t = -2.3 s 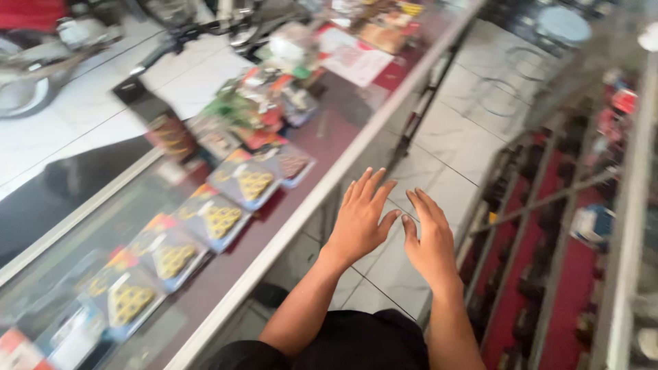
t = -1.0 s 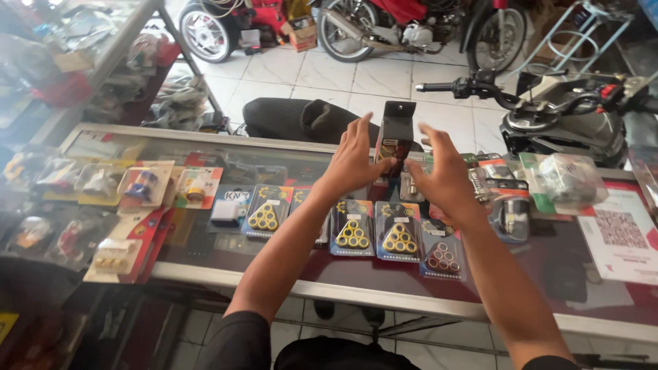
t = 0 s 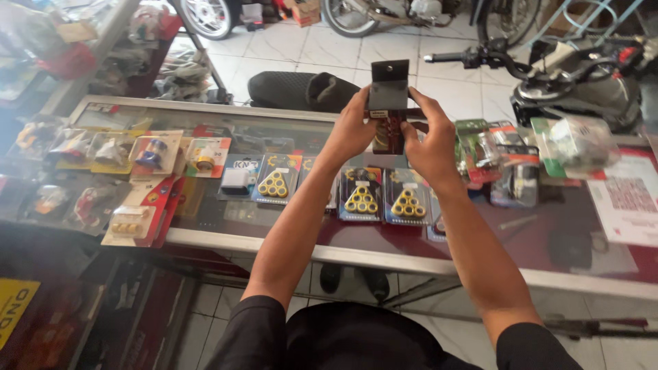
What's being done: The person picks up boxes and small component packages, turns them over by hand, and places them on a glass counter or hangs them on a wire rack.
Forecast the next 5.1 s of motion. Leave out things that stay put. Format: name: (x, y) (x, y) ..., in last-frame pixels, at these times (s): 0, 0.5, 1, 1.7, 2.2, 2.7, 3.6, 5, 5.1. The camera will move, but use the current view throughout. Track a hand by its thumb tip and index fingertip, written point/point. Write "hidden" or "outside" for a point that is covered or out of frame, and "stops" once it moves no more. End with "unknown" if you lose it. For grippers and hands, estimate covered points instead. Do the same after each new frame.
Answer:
black spring box with hang tab: (389, 115) (410, 149) (461, 211) (606, 326) outside outside outside hidden hidden
left hand: (376, 117)/(377, 81) (400, 172)/(387, 105) (458, 226)/(442, 157) (549, 326)/(578, 268) outside outside outside unknown
right hand: (404, 125)/(410, 88) (428, 148)/(434, 116) (471, 203)/(510, 168) (563, 312)/(600, 298) outside outside outside unknown

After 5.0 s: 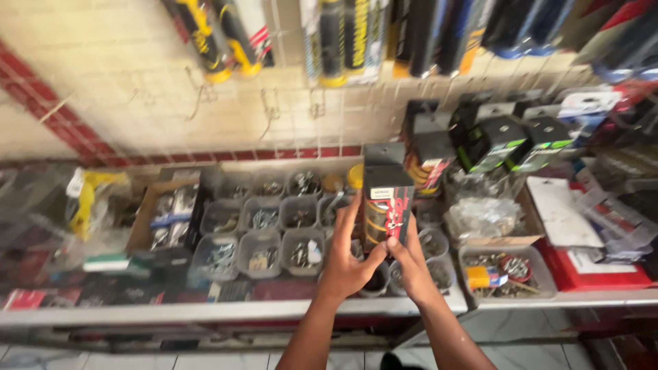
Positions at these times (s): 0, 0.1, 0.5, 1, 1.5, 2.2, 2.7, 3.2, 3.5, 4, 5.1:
black spring box with hang tab: (388, 203) (389, 193) (399, 169) (391, 156) (381, 138) (382, 137) (380, 139) (380, 146) (380, 146) (380, 146) hidden
left hand: (387, 244)/(359, 192) (395, 233)/(364, 182) (415, 207)/(383, 163) (400, 191)/(374, 152) (380, 168)/(365, 132) (384, 163)/(364, 132) (381, 168)/(358, 137) (382, 193)/(360, 161) (389, 221)/(380, 185) (391, 261)/(373, 225) outside
right hand: (394, 239)/(399, 207) (397, 228)/(402, 194) (416, 201)/(418, 171) (403, 181)/(408, 160) (385, 160)/(395, 143) (386, 160)/(397, 140) (385, 167)/(392, 150) (399, 204)/(398, 176) (407, 226)/(396, 201) (401, 261)/(387, 235) outside

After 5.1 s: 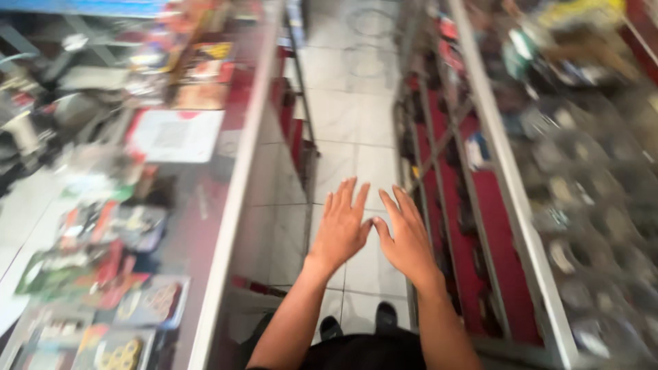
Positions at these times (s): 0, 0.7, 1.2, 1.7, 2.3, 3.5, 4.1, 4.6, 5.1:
small clear bulb blister pack: (57, 327) (57, 327) (57, 327) (57, 327) (57, 327) (80, 322) (61, 335) (69, 361) (93, 359)
left hand: (368, 221)/(365, 184) (351, 244)/(331, 212) (316, 282)/(282, 265) (260, 319)/(222, 307) (199, 341)/(152, 330) (107, 330)/(69, 341) (93, 336)/(24, 349) (112, 359)/outside (137, 356)/(61, 359)
right hand: (376, 219)/(382, 191) (352, 230)/(344, 202) (322, 272)/(301, 249) (261, 315)/(233, 298) (204, 332)/(168, 323) (102, 325)/(86, 332) (95, 332)/(71, 344) (112, 360)/(28, 346) (131, 367)/(48, 353)

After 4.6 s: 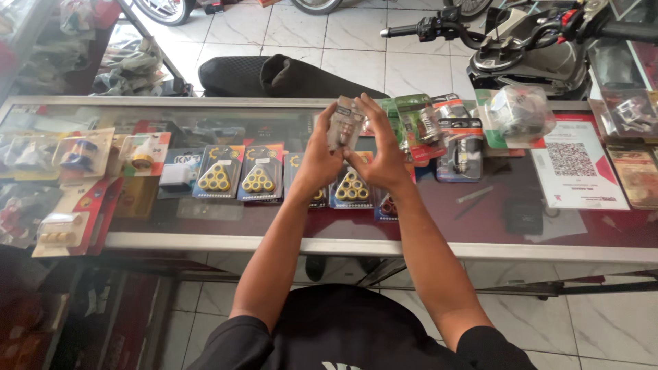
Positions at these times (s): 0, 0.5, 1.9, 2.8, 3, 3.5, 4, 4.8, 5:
small clear bulb blister pack: (345, 126) (349, 143) (434, 218) (566, 316) (621, 356) outside outside outside outside
left hand: (341, 150)/(334, 102) (347, 168)/(344, 120) (435, 235)/(435, 217) (555, 287)/(554, 285) (604, 319)/(604, 319) outside outside outside outside
right hand: (344, 152)/(357, 100) (342, 168)/(357, 115) (430, 243)/(475, 210) (530, 316)/(527, 308) (568, 351)/(558, 339) outside outside outside outside

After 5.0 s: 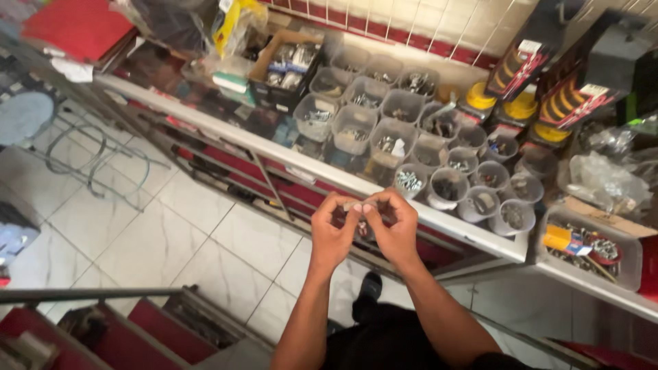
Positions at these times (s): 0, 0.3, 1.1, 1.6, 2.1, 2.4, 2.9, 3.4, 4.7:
small clear bulb blister pack: (360, 219) (389, 190) (468, 88) outside outside outside outside outside outside
left hand: (360, 206)/(360, 208) (387, 176)/(387, 177) (471, 71)/(468, 68) outside outside outside outside outside outside
right hand: (366, 207)/(368, 207) (394, 179)/(395, 177) (476, 83)/(476, 77) outside outside outside outside outside (467, 17)/outside

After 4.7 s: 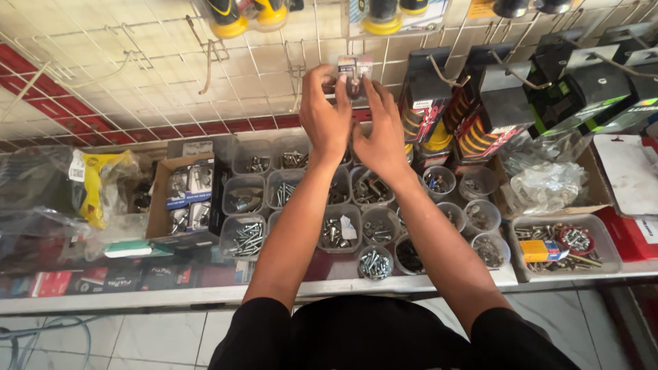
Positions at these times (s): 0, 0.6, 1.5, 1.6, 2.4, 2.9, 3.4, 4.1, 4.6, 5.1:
small clear bulb blister pack: (355, 78) (360, 78) (374, 92) (374, 92) hidden hidden hidden hidden hidden hidden
left hand: (342, 78)/(330, 67) (350, 90)/(341, 78) (359, 205)/(349, 177) (358, 220)/(348, 191) outside outside outside outside outside unknown
right hand: (360, 126)/(368, 78) (364, 136)/(375, 87) (379, 218)/(362, 180) (379, 232)/(363, 195) outside outside outside outside outside unknown

